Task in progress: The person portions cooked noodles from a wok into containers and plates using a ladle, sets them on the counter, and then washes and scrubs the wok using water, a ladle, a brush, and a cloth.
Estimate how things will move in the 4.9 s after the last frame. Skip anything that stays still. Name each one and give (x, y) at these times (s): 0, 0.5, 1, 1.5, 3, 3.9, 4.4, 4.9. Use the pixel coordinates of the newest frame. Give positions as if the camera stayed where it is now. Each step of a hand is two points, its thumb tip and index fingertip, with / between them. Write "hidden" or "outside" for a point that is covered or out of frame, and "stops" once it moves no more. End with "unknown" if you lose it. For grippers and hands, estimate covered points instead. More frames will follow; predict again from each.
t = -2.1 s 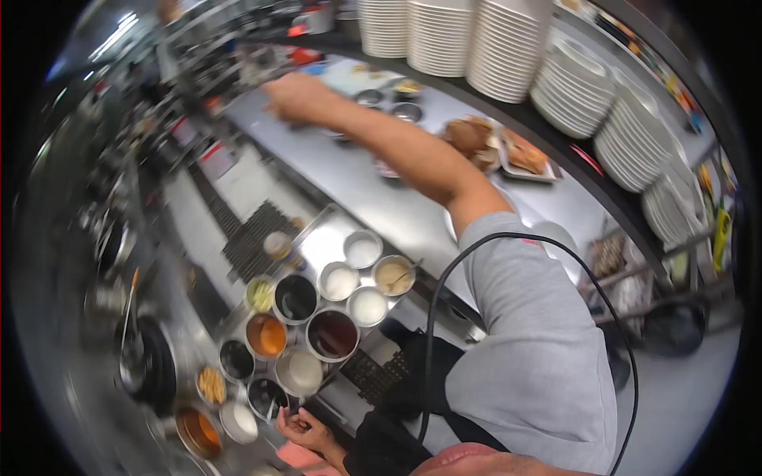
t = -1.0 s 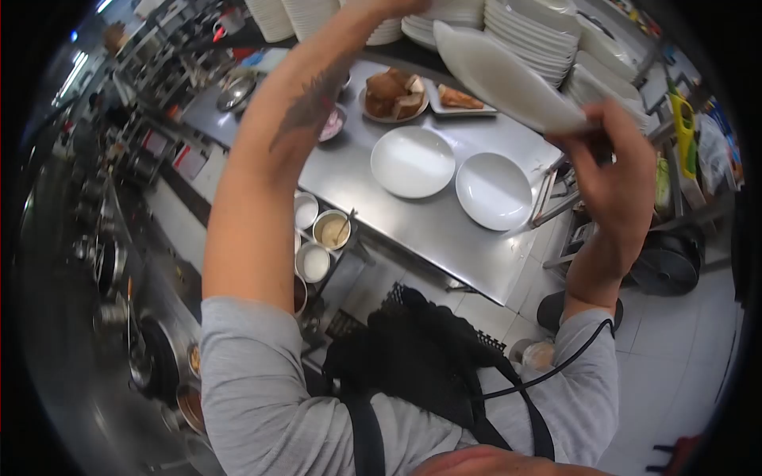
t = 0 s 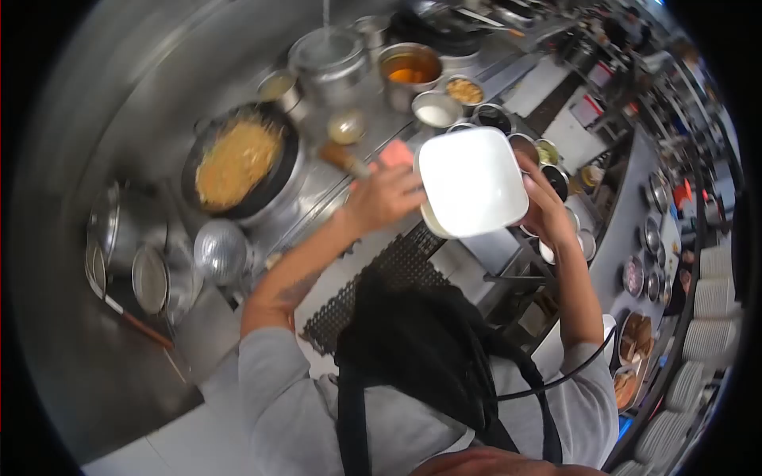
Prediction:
larger white square dish: (438, 224) (353, 62) (328, 23) (324, 27) (316, 152) (268, 232) (230, 243) (218, 275)
small white square bowl: (473, 181) (353, 58) (328, 21) (324, 26) (216, 279) (205, 315) stops
long steel ladle with wooden handle: (371, 155) (371, 155) (371, 155) (371, 155) (371, 155) (373, 158) (323, 109) (268, 143)
left hand: (419, 199)/(426, 195) (303, 176)/(292, 160) (250, 154)/(243, 149) (315, 23)/(320, 32) (207, 303)/(211, 297) (259, 248)/(265, 242) (225, 261)/(228, 257) (214, 291)/(217, 287)
right hand: (527, 191)/(524, 169) (367, 68)/(364, 67) (331, 22)/(333, 23) (336, 22)/(334, 25) (330, 159)/(332, 161) (360, 192)/(367, 187) (314, 123)/(310, 116) (248, 144)/(250, 145)

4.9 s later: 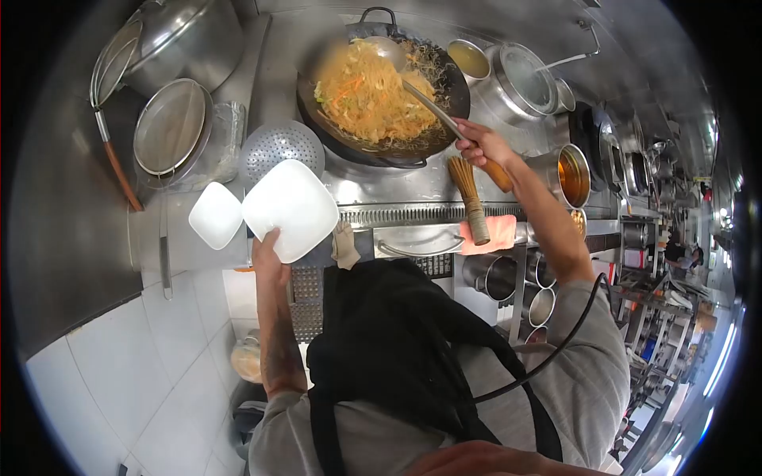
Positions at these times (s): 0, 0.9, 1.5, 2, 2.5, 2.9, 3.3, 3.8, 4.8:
larger white square dish: (290, 209) (325, 218) (303, 206) (306, 213) (303, 224) (300, 220) (295, 126) (360, 40) (317, 150)
long steel ladle with wooden handle: (433, 108) (472, 99) (463, 136) (465, 160) (458, 148) (483, 113) (508, 110) (500, 126) (473, 124)
left hand: (276, 229)/(275, 218) (311, 241)/(310, 228) (287, 228)/(288, 212) (287, 234)/(290, 216) (285, 248)/(289, 229) (276, 248)/(281, 222) (268, 141)/(273, 134) (345, 38)/(358, 40) (278, 162)/(293, 154)
right hand: (462, 128)/(451, 121) (511, 157)/(508, 133) (493, 204)/(489, 185) (496, 218)/(498, 196) (503, 202)/(494, 186) (526, 198)/(525, 168) (589, 179)/(585, 179) (572, 243)/(562, 199) (498, 194)/(505, 167)

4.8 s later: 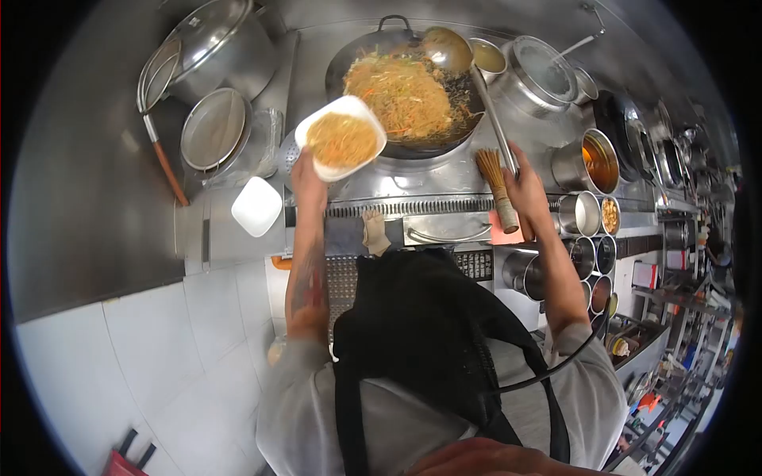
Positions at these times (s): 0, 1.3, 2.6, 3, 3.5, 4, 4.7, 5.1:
larger white square dish: (341, 138) (340, 174) (393, 55) (392, 66) (426, 140) (590, 295) (640, 344) (614, 338)
long steel ladle with wooden handle: (491, 113) (456, 135) (494, 116) (474, 113) (465, 119) (473, 134) (473, 134) hidden
left hand: (306, 148)/(321, 143) (305, 184)/(316, 179) (355, 51)/(369, 55) (357, 58)/(370, 64) (392, 122)/(398, 137) (587, 276)/(586, 279) (643, 331)/(640, 331) (616, 328)/(616, 325)
right hand: (509, 167)/(513, 140) (491, 166)/(487, 151) (535, 199)/(528, 164) (505, 193)/(510, 157) (494, 150)/(503, 134) (599, 348)/(588, 342) (601, 397)/(599, 400) (596, 380)/(605, 384)

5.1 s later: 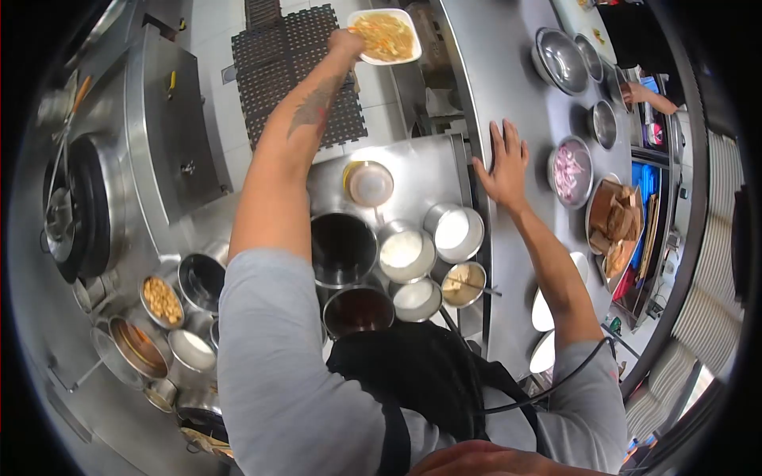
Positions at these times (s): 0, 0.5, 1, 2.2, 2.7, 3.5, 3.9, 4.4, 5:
larger white square dish: (383, 37) (432, 40) (424, 21) outside hidden hidden hidden hidden hidden
left hand: (358, 40)/(353, 38) (421, 41)/(420, 39) (422, 32)/(424, 39) (382, 0)/(377, 7) outside outside outside/(390, 474) outside outside/(285, 472)
right hand: (476, 160)/(496, 124) (480, 155)/(495, 119) (479, 153)/(494, 118) (484, 154)/(498, 119) (483, 163)/(494, 128) (492, 161)/(506, 129) (482, 253)/(482, 222) outside (304, 475)/(288, 475)

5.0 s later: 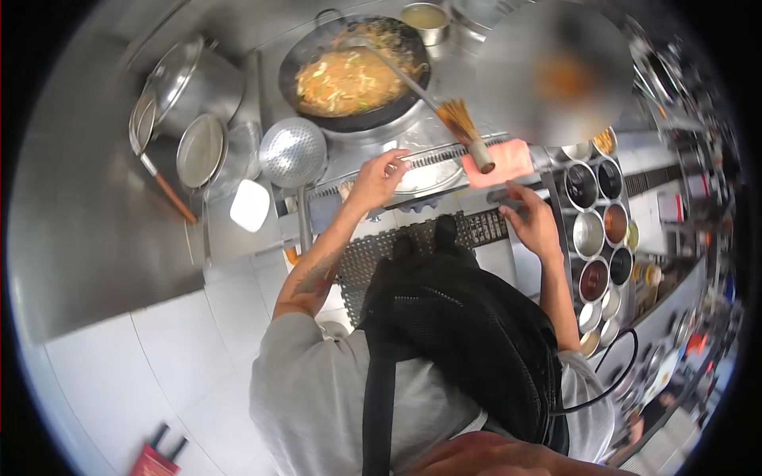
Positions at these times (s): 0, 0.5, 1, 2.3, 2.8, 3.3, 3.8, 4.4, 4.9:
small white square bowl: (250, 205) (250, 205) (250, 205) (249, 198) (273, 144) (287, 86) (321, 49) (318, 84) (293, 120)
long steel ladle with wooden handle: (411, 83) (401, 60) (395, 50) (427, 55) (424, 75) (446, 47) (402, 70) (408, 54) (408, 91)
left hand: (412, 168)/(412, 158) (291, 197)/(291, 202) (335, 186)/(323, 190) (253, 226)/(251, 217) (259, 175)/(266, 166) (271, 98)/(277, 101) (295, 58)/(309, 60) (294, 99)/(306, 102) (265, 138)/(276, 138)
right hand: (505, 208)/(510, 183) (432, 93)/(432, 74) (449, 76)/(428, 54) (451, 86)/(447, 71) (448, 110)/(443, 94) (476, 61)/(461, 58) (449, 119)/(435, 89) (432, 88)/(425, 73) (418, 108)/(419, 95)

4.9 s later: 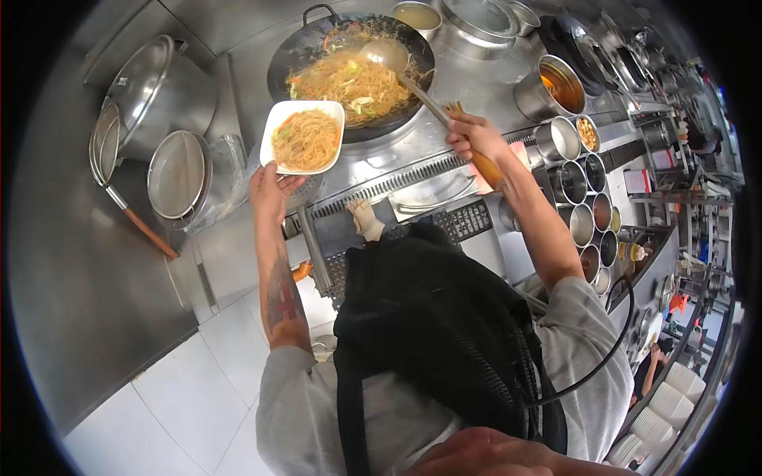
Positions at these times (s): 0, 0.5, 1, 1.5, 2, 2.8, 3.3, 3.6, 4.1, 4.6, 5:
small white square bowl: (302, 137) (295, 144) (285, 143) (301, 72) (299, 74) (536, 182) (520, 327) (495, 360) hidden hidden hidden
long steel ladle with wooden handle: (429, 104) (435, 100) (451, 73) (509, 57) (405, 84) (421, 95) (421, 95) (421, 95) (421, 95) (421, 95) (427, 75)
small beige cloth: (366, 219) (366, 219) (366, 219) (366, 219) (366, 219) (366, 219) (366, 219) (366, 219) (366, 219) (370, 221) (348, 225)
left hand: (273, 160)/(283, 159) (266, 171)/(275, 169) (260, 172)/(268, 166) (276, 92)/(285, 92) (270, 98)/(280, 100) (512, 182)/(516, 177) (513, 317)/(516, 315) (493, 352)/(497, 348) (480, 317)/(480, 306) (368, 212)/(342, 214) (358, 213)/(358, 206)
right hand: (455, 126)/(449, 110) (464, 142)/(457, 125) (475, 119)/(474, 97) (565, 98)/(521, 67) (442, 158)/(440, 125) (543, 227)/(545, 228) (544, 405)/(547, 405) (516, 436)/(519, 434) (504, 427)/(505, 418) (509, 243)/(526, 221) (445, 102)/(441, 87)

